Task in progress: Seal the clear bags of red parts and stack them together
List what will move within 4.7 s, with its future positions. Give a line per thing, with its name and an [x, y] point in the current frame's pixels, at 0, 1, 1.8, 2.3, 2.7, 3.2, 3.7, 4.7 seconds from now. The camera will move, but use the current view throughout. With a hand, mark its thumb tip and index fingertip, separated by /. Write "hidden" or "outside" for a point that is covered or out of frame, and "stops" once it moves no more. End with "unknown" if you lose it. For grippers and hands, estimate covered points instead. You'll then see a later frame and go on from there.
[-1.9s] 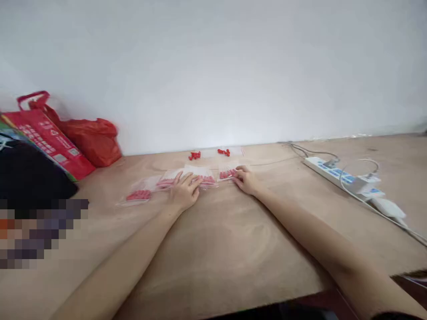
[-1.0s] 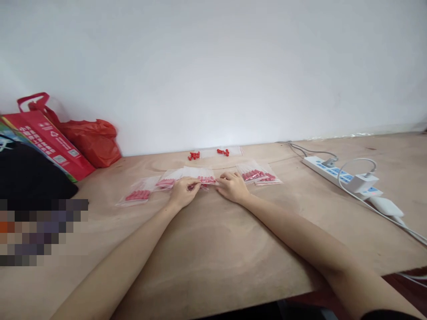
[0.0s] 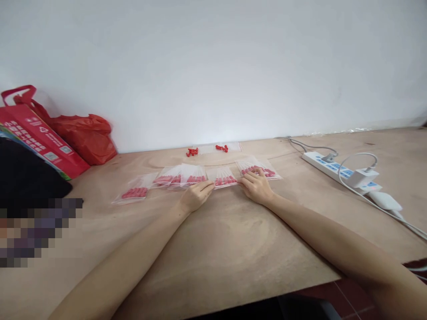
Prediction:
left hand: [212, 190]/[216, 188] [214, 190]/[218, 188] [212, 188]/[216, 187] [212, 188]/[217, 187] [210, 186]/[214, 185] [211, 187]/[215, 186] [221, 186]/[224, 184] [219, 184]/[223, 182]
right hand: [241, 182]/[239, 185] [220, 186]/[221, 189] [225, 186]/[226, 186] [223, 186]/[223, 186] [226, 184]/[226, 184] [231, 183]/[230, 184] [227, 185]/[228, 185] [228, 182]/[225, 181]

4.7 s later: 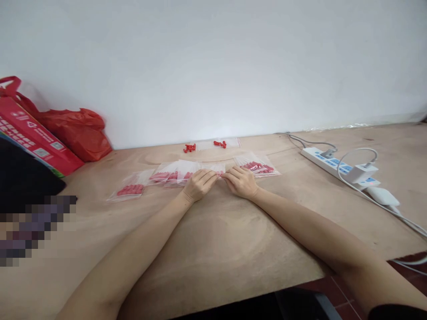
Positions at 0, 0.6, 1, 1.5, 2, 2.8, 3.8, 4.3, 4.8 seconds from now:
clear bag of red parts: [218, 172] [220, 171] [234, 167] [230, 166] stops
clear bag of red parts: [189, 172] [189, 172] [189, 172] [198, 175] [212, 180] [212, 178] stops
left hand: [216, 181]/[220, 178] [206, 181]/[209, 178] [189, 186]/[190, 177] [194, 183]/[196, 181] [209, 190]/[211, 185] [205, 187]/[206, 186] [214, 186]/[216, 185] [213, 186]/[214, 186] [209, 186]/[211, 185]
right hand: [225, 178]/[223, 177] [235, 175]/[233, 177] [246, 174]/[243, 172] [240, 182]/[238, 182] [227, 181]/[222, 181] [228, 180]/[224, 183] [222, 183]/[220, 183] stops

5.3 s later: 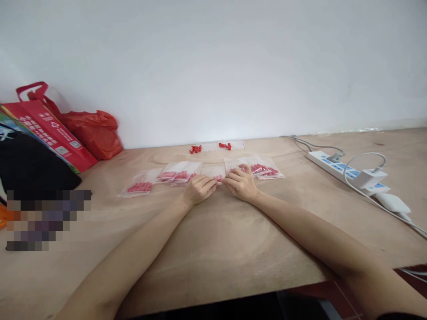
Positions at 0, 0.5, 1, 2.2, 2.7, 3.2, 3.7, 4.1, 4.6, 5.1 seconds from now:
clear bag of red parts: [216, 175] [214, 174] [213, 176] [234, 168] stops
clear bag of red parts: [167, 173] [167, 173] [167, 173] [174, 167] [216, 178] stops
left hand: [216, 185]/[217, 184] [217, 186]/[218, 185] [204, 187]/[205, 187] [173, 162]/[175, 160] [218, 192]/[217, 177] [207, 189]/[211, 186] [204, 186]/[205, 186] [218, 186]/[221, 185] [220, 186]/[221, 184] [213, 185]/[212, 186]
right hand: [225, 181]/[223, 182] [222, 183]/[220, 184] [228, 180]/[225, 183] [248, 172]/[249, 172] [232, 188]/[235, 183] [228, 181]/[227, 182] [232, 180]/[231, 184] [228, 180]/[229, 183] [226, 183]/[225, 184] [229, 180]/[228, 182]

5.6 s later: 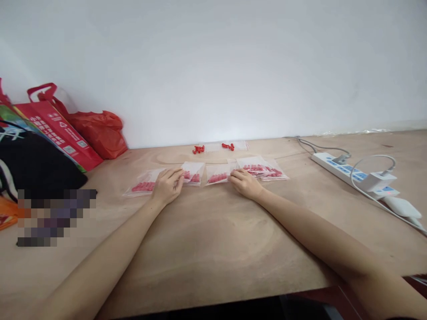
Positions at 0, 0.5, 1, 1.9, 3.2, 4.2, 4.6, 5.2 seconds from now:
clear bag of red parts: [218, 175] [222, 172] [217, 179] [225, 169] stops
clear bag of red parts: [186, 173] [183, 178] [187, 174] [214, 178] stops
left hand: [183, 179]/[186, 173] [186, 180]/[191, 174] [184, 179]/[190, 173] [222, 190]/[225, 183] [208, 189]/[209, 188] [206, 187]/[208, 186] [208, 188]/[210, 187] [215, 190]/[218, 188]
right hand: [233, 179]/[230, 182] [230, 175]/[231, 179] [226, 176]/[225, 179] [231, 186]/[228, 188] [226, 184]/[226, 187] [230, 183]/[228, 186] [226, 185]/[224, 187] [222, 188]/[220, 188]

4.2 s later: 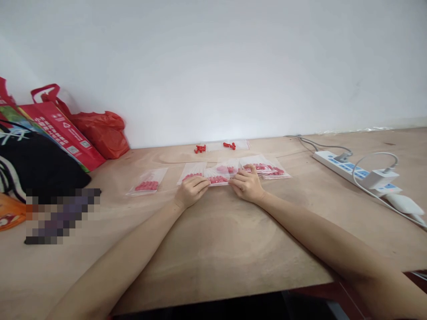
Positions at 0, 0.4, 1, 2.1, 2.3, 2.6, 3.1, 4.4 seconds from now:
clear bag of red parts: [218, 178] [217, 179] [216, 177] [229, 170] stops
clear bag of red parts: [193, 172] [193, 172] [193, 172] [193, 172] [193, 176] [196, 188] [197, 185] [199, 185]
left hand: [208, 185]/[210, 185] [210, 187]/[213, 186] [218, 188]/[221, 187] [191, 185]/[189, 171] [190, 186]/[191, 176] [195, 198]/[197, 188] [198, 190]/[198, 185] [189, 196]/[193, 196]
right hand: [232, 182]/[230, 185] [229, 184]/[226, 185] [224, 186]/[222, 187] [241, 174]/[239, 175] [243, 174]/[247, 173] [222, 194]/[224, 187] [213, 186]/[213, 190] [220, 184]/[219, 187]

